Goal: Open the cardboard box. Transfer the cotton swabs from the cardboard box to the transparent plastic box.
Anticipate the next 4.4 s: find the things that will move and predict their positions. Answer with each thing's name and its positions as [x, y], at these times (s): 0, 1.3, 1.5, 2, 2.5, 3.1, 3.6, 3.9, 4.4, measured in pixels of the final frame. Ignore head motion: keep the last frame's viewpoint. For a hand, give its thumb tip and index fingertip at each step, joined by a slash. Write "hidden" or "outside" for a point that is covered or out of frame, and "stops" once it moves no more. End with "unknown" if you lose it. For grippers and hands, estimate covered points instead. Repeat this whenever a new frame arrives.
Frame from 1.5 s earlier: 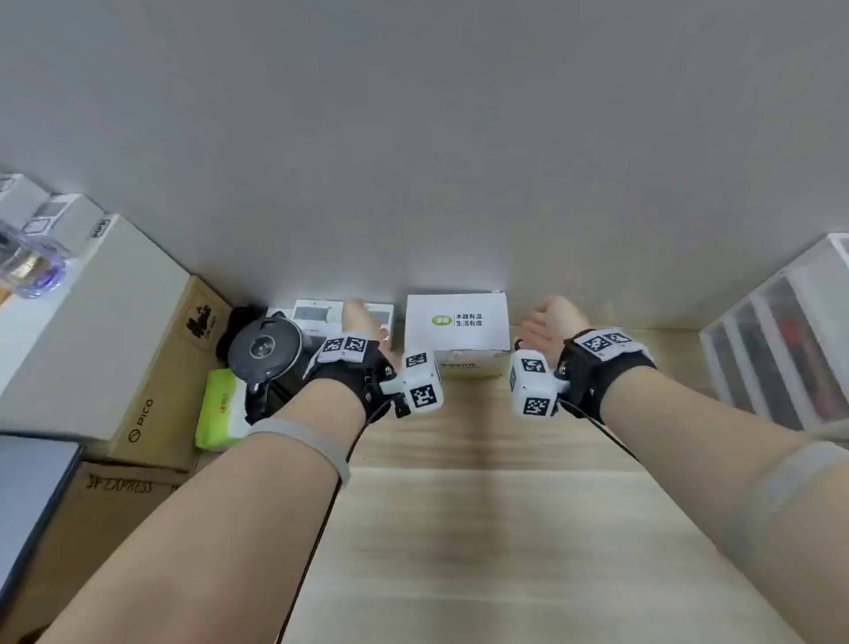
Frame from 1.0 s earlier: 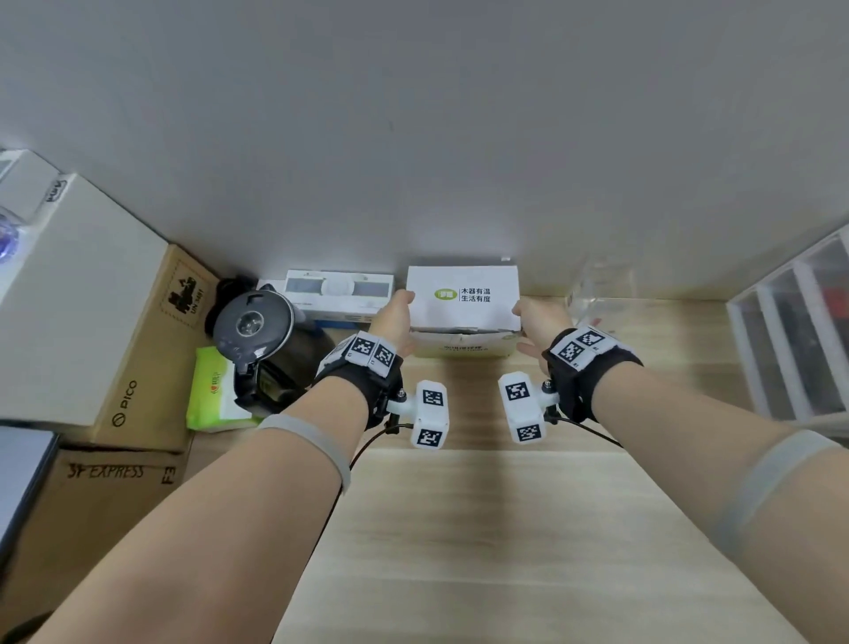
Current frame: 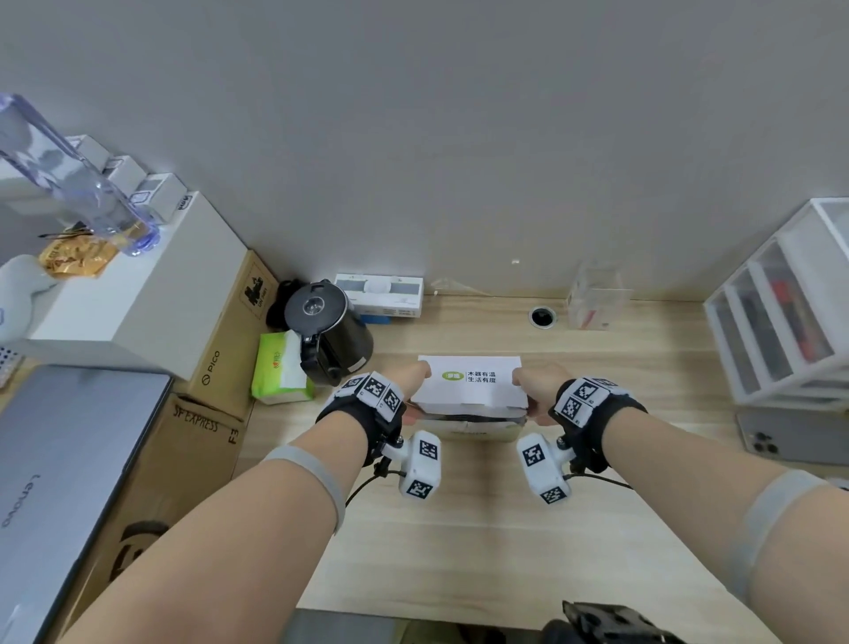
white cardboard box: [470, 393] [469, 382] [465, 382] [467, 386] [462, 382] [454, 386] [457, 377] stops
transparent plastic box: [596, 297] [596, 297] [596, 297] [596, 297] [596, 297] [596, 297] [600, 297] [610, 302] [592, 342]
left hand: [429, 374]/[422, 382] [448, 376]/[415, 369] [406, 366]/[396, 363] [419, 390]/[414, 388] [407, 400]/[407, 400] [400, 389]/[400, 397] [453, 341]/[450, 343] [479, 344]/[480, 344] [505, 346]/[498, 339]
right hand: [516, 383]/[519, 392] [507, 407]/[521, 367] [498, 404]/[519, 371] [509, 410]/[522, 374] [515, 366]/[521, 366] [499, 384]/[514, 396] [581, 299]/[589, 279] [604, 291]/[615, 272] [608, 319]/[595, 321]

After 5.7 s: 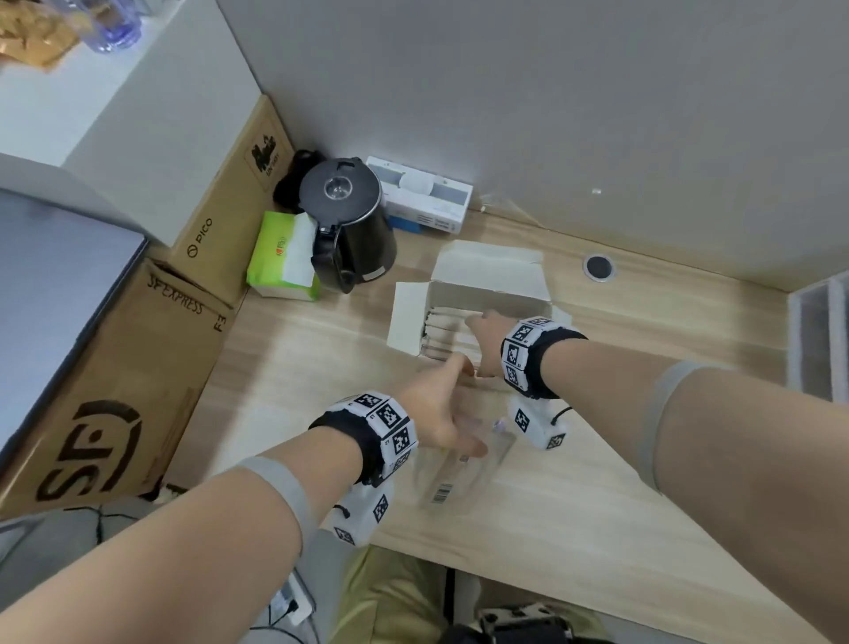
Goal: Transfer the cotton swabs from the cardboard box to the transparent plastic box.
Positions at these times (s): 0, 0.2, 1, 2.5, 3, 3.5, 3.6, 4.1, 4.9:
transparent plastic box: [464, 458] [470, 460] [468, 453] [479, 420] [479, 415] [467, 419] [453, 429] [445, 450] [448, 444]
bunch of wrapped cotton swabs: [448, 336] [449, 338] [450, 344] [483, 394] [486, 379] [472, 380] [467, 399] [465, 419] [469, 414]
bunch of wrapped cotton swabs: hidden hidden hidden hidden hidden hidden [480, 345] [453, 339] [447, 342]
left hand: [486, 452]/[469, 378] [492, 454]/[468, 384] [488, 441]/[459, 379] [497, 416]/[489, 359] [502, 416]/[479, 346] [490, 417]/[469, 337] [478, 434]/[465, 343] [459, 443]/[457, 369] [465, 433]/[465, 363]
right hand: [479, 374]/[476, 336] [484, 374]/[477, 326] [494, 369]/[494, 357] [524, 372]/[514, 359] [469, 307]/[471, 287] [454, 293]/[456, 303] [472, 312]/[475, 328] [473, 394]/[481, 337] [485, 373]/[480, 339]

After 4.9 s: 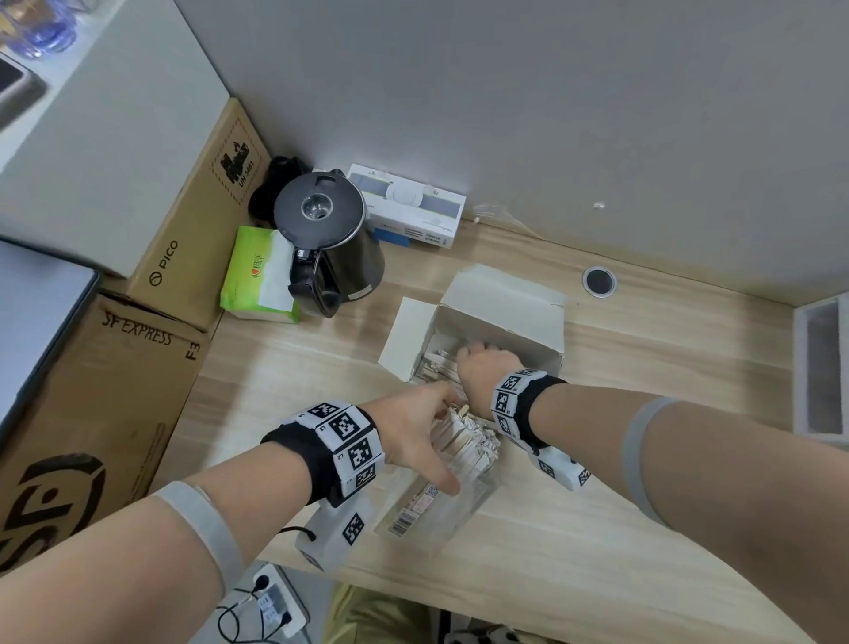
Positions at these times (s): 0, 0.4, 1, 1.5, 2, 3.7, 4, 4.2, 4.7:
transparent plastic box: [442, 491] [440, 492] [445, 490] [447, 489] [450, 489] [462, 476] [459, 461] [467, 456] [463, 475]
bunch of wrapped cotton swabs: [463, 449] [463, 449] [465, 448] [466, 444] [468, 445] [473, 444] [467, 419] [479, 406] [469, 467]
bunch of wrapped cotton swabs: [439, 368] [443, 365] [440, 373] [442, 379] [453, 388] hidden [468, 405] [488, 393] hidden
left hand: [460, 482]/[458, 397] [459, 486]/[458, 398] [462, 486]/[457, 399] [461, 480]/[452, 396] [467, 481]/[458, 399] [481, 471]/[472, 399] [479, 452]/[464, 379] [487, 457]/[470, 380] [461, 449]/[482, 392]
right hand: [480, 400]/[474, 363] [480, 390]/[474, 365] [483, 387]/[476, 384] [478, 391]/[475, 386] [477, 399]/[478, 397] unknown

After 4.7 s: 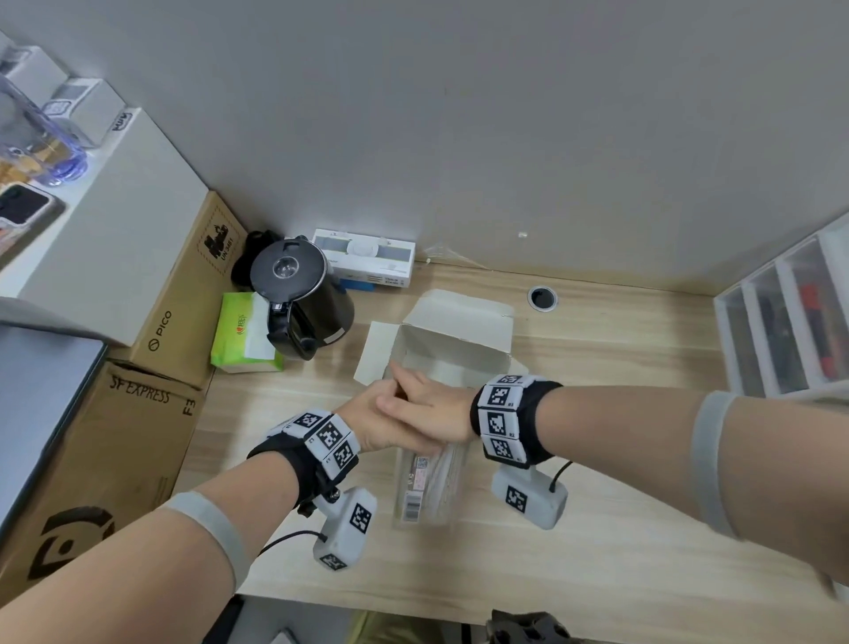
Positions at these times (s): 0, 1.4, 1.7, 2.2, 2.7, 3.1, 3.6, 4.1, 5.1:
transparent plastic box: [431, 475] [426, 489] [427, 488] [429, 489] [430, 485] [430, 474] [451, 463] [458, 460] [637, 360]
bunch of wrapped cotton swabs: [435, 467] [436, 447] [438, 445] [439, 445] [440, 441] [441, 435] [460, 429] [462, 427] [642, 342]
single wrapped cotton swab: hidden hidden hidden hidden hidden hidden [446, 367] [445, 401] hidden
left hand: [427, 453]/[439, 401] [434, 485]/[441, 419] [437, 486]/[441, 420] [438, 486]/[440, 419] [441, 479]/[438, 416] [446, 467]/[436, 399] [461, 454]/[444, 393] [468, 447]/[453, 382] [482, 467]/[458, 436]
right hand: [381, 398]/[394, 370] [424, 375]/[415, 372] [420, 371]/[409, 367] [419, 371]/[413, 374] [430, 365]/[421, 365] [429, 326]/[423, 326] [445, 331]/[440, 323] [453, 379]/[440, 384] [649, 373]/[631, 318]

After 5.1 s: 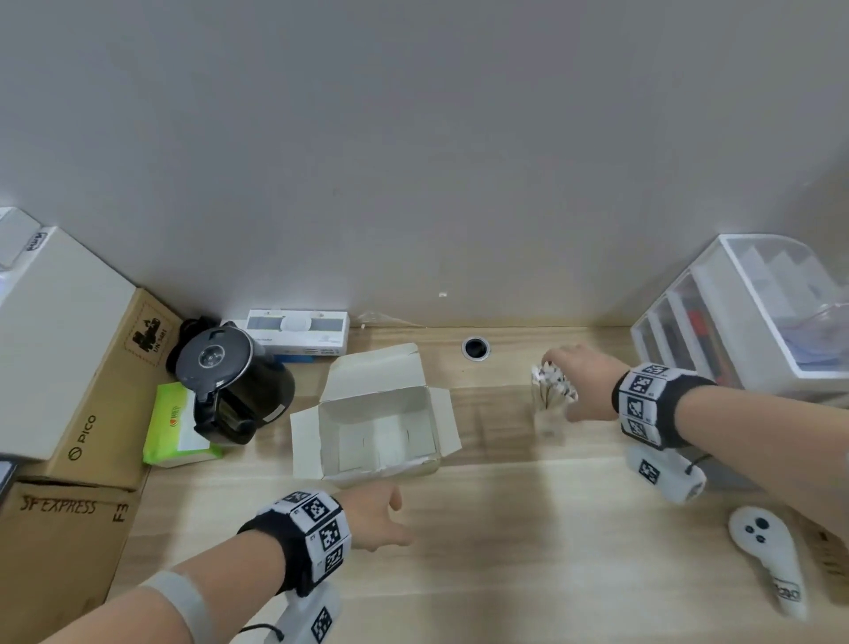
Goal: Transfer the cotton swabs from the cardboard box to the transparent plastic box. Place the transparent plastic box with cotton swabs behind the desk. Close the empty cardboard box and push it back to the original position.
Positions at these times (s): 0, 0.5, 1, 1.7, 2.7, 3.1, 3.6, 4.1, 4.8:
white cardboard box: [377, 425] [377, 425] [377, 425] [366, 419] [384, 425] [380, 431] [383, 426] [385, 420] [399, 367]
transparent plastic box: [553, 404] [513, 340] [508, 330] [515, 330] stops
bunch of wrapped cotton swabs: [553, 386] [512, 325] [509, 314] [519, 315] stops
left hand: [417, 536]/[398, 504] [399, 522]/[386, 503] [400, 521]/[391, 509] [295, 446]/[303, 438] [324, 409]/[328, 396] [336, 474]/[325, 403] [339, 464]/[333, 421] [341, 457]/[332, 442] [353, 403]/[348, 385]
right hand: [566, 415]/[544, 363] [524, 344]/[519, 305] [537, 337]/[519, 298] [436, 418]/[441, 408] [430, 384]/[420, 374] [429, 461]/[416, 387] [430, 445]/[421, 412] [430, 440]/[426, 426] [437, 394]/[448, 364]

